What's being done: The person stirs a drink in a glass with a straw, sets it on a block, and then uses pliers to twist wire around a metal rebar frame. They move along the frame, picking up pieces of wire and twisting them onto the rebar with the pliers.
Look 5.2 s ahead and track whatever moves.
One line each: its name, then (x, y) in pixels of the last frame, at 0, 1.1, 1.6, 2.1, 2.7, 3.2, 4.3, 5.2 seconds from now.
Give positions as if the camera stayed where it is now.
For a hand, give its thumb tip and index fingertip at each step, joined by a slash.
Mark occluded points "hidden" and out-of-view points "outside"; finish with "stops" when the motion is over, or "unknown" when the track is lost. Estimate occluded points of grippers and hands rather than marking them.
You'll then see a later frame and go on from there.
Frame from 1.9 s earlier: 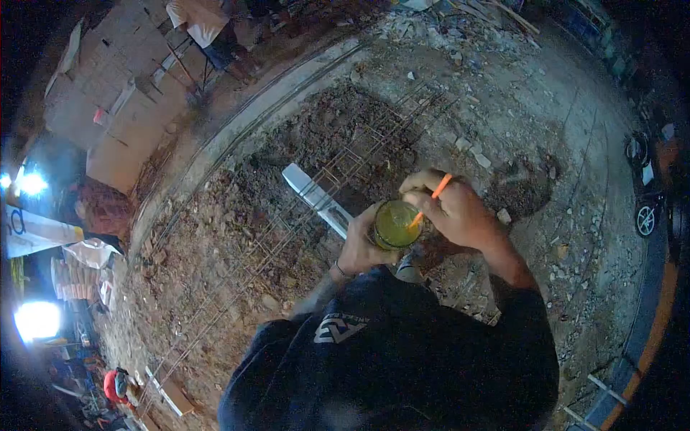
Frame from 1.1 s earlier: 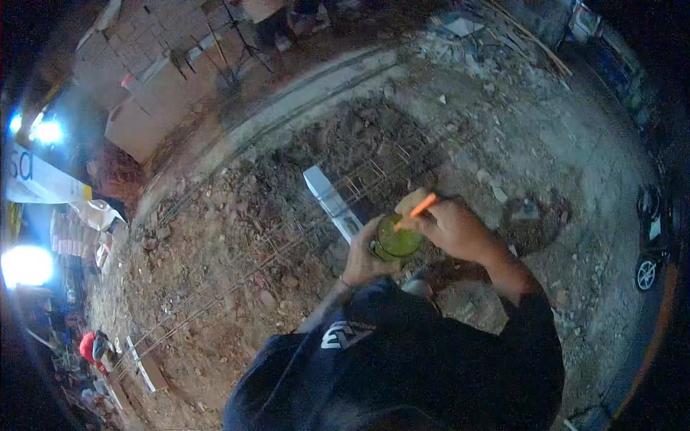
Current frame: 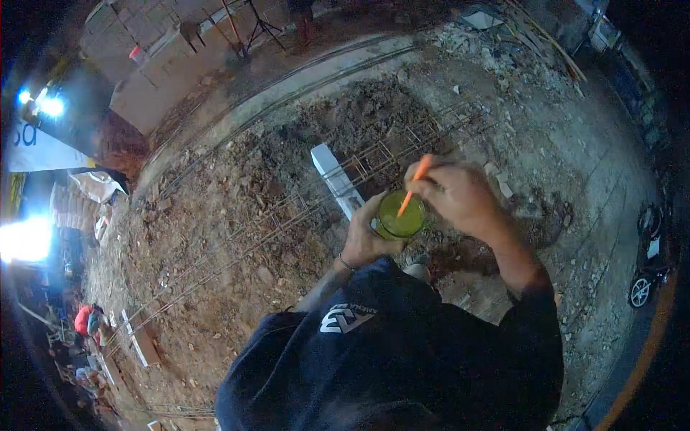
glass mug of green drink: (399, 215) (401, 226) (409, 235) (402, 240) (406, 237) (403, 229) (403, 231) (411, 252)
orange straw: (414, 185) (415, 222) (430, 210) (414, 243) (418, 221) (440, 188) (418, 259) (426, 284)
left hand: (406, 245)/(392, 198) (402, 250)/(393, 205) (408, 263)/(400, 213) (407, 267)/(397, 216) (409, 261)/(399, 216) (405, 252)/(395, 208) (405, 255)/(393, 205) (408, 263)/(405, 213)
right hand: (420, 180)/(421, 175) (424, 223)/(420, 217) (431, 207)/(431, 200) (415, 232)/(412, 227) (422, 219)/(418, 211) (444, 184)/(449, 177) (428, 258)/(422, 246) (451, 356)/(453, 351)

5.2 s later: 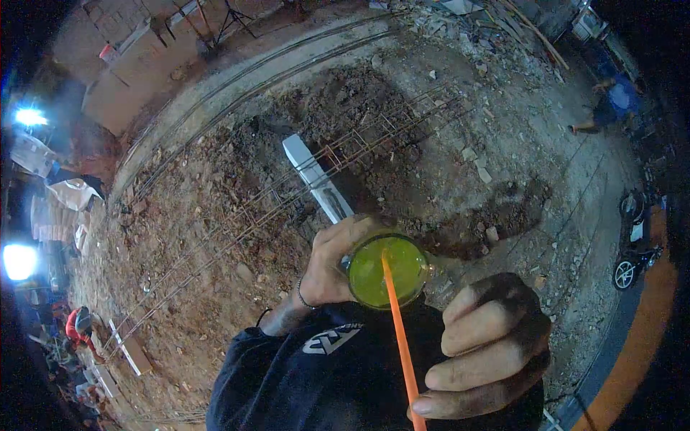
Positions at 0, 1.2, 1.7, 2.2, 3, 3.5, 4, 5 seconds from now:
glass mug of green drink: (387, 272) (386, 275) (392, 271) (388, 254) (384, 250) (389, 251) (393, 255) (351, 264)
orange straw: (402, 343) (392, 363) (412, 362) (450, 256) (419, 249) (441, 243) (419, 244) (335, 272)
left hand: (385, 281)/(379, 229) (384, 294)/(377, 231) (389, 289)/(382, 228) (390, 289)/(378, 222) (386, 282)/(369, 218) (392, 283)/(376, 218) (396, 286)/(377, 221) (348, 291)/(330, 236)
right hand: (429, 411)/(428, 426) (405, 421)/outside (426, 387)/(425, 391) (478, 241)/(512, 206) (426, 253)/(438, 238) (487, 231)/(504, 213) (426, 243)/(435, 208) (347, 268)/(355, 247)

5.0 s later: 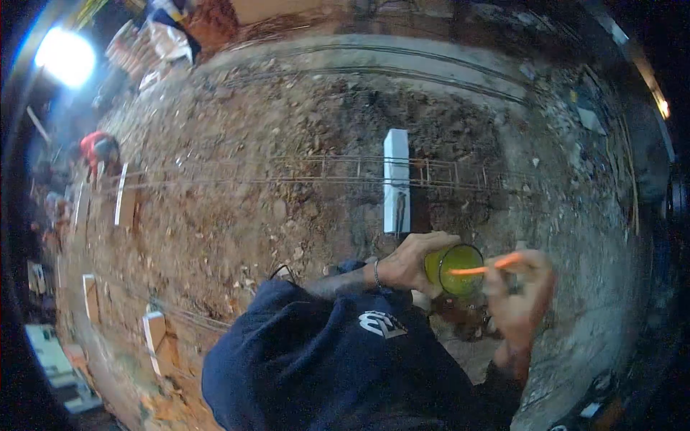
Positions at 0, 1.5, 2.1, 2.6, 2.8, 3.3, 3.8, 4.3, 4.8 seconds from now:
glass mug of green drink: (456, 269) (216, 20) (212, 5) outside outside outside outside outside outside
orange straw: (485, 267) outside outside outside outside outside outside outside outside
left hand: (436, 288)/(456, 238) (216, 26)/(215, 14) (210, 9)/(213, 3) outside outside outside outside outside outside
right hand: (494, 269)/(518, 258) outside outside outside outside outside outside outside outside

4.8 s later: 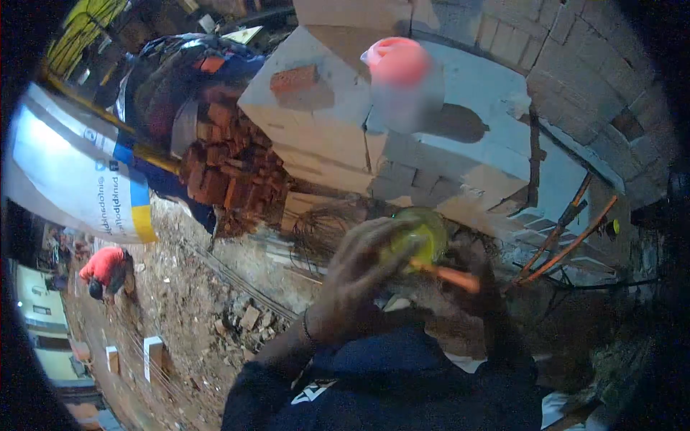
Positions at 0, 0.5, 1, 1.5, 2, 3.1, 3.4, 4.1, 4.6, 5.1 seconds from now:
glass mug of green drink: (415, 239) (460, 126) (454, 121) (455, 136) hidden hidden hidden hidden hidden hidden
orange straw: (444, 275) (470, 119) (458, 107) hidden hidden hidden hidden hidden hidden hidden
left hand: (418, 289)/(426, 257) (307, 359)/(305, 364) (319, 349)/(314, 350) (292, 357)/(290, 358) (323, 413)/(324, 413) outside outside outside outside outside
right hand: (442, 263)/(438, 261) (462, 133)/(461, 136) (460, 118)/(459, 122) (399, 283)/(402, 281) (275, 309)/(274, 300) (240, 428)/(241, 425) outside outside outside outside

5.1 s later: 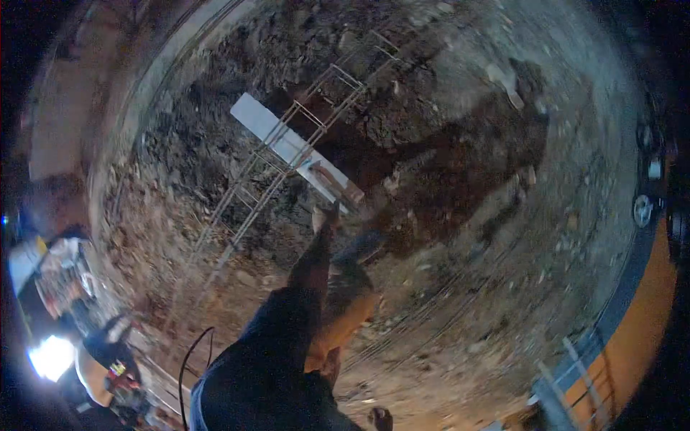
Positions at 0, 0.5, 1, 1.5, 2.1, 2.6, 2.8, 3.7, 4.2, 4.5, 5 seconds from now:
long metal pliers: (333, 184) (330, 190) (399, 143) (411, 105) (405, 110) (415, 114) (418, 120) (383, 110) (381, 116) (381, 118) (375, 93)
left hand: (327, 202)/(321, 204) (331, 184)/(319, 189) (401, 133)/(388, 124) (352, 80)/(347, 73) (353, 80)/(348, 79) (356, 83)/(351, 83) (360, 76)/(354, 76) (337, 87)/(337, 92) (338, 82)/(337, 87) (339, 83)/(337, 86) (345, 60)/(349, 65)
right hand: (375, 411)/(374, 408) (497, 267)/(494, 265) (416, 152)/(415, 142) (420, 108)/(425, 102) (401, 113)/(403, 116) (417, 117)/(420, 122) (416, 117)/(425, 118) (378, 96)/(385, 99) (377, 109)/(382, 115) (382, 107)/(383, 118) (369, 80)/(366, 87)

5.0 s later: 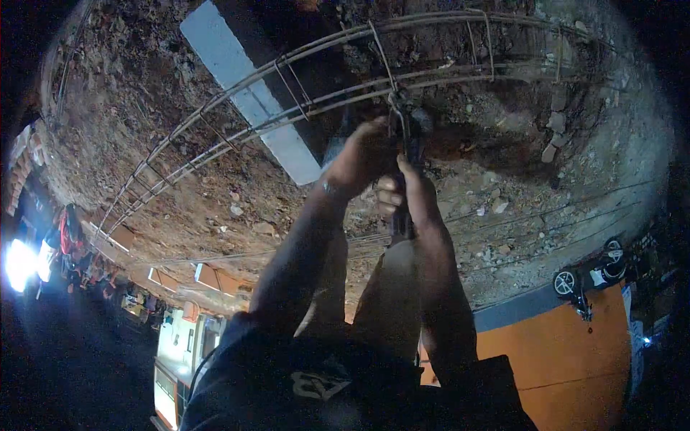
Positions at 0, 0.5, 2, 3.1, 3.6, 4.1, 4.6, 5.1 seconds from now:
long metal pliers: (401, 156) (424, 147) (404, 140) (411, 135) (406, 139) (410, 138) (414, 139) (408, 141)
thin tie wire: hidden (417, 112) (386, 125) (424, 127) (412, 123) (416, 130) (415, 124) (409, 123)
left hand: (391, 113)/(395, 108) (431, 116)/(429, 112) (409, 123)/(400, 121) (406, 116)/(409, 119) (409, 124)/(404, 136) (427, 130)/(415, 147) (420, 131)/(418, 132) (412, 132)/(409, 135)
right hand: (404, 157)/(390, 167) (432, 191)/(445, 189) (405, 181)/(412, 170) (414, 166)/(422, 157) (398, 187)/(405, 177) (412, 186)/(414, 180) (429, 177)/(426, 176) (417, 187)/(405, 192)

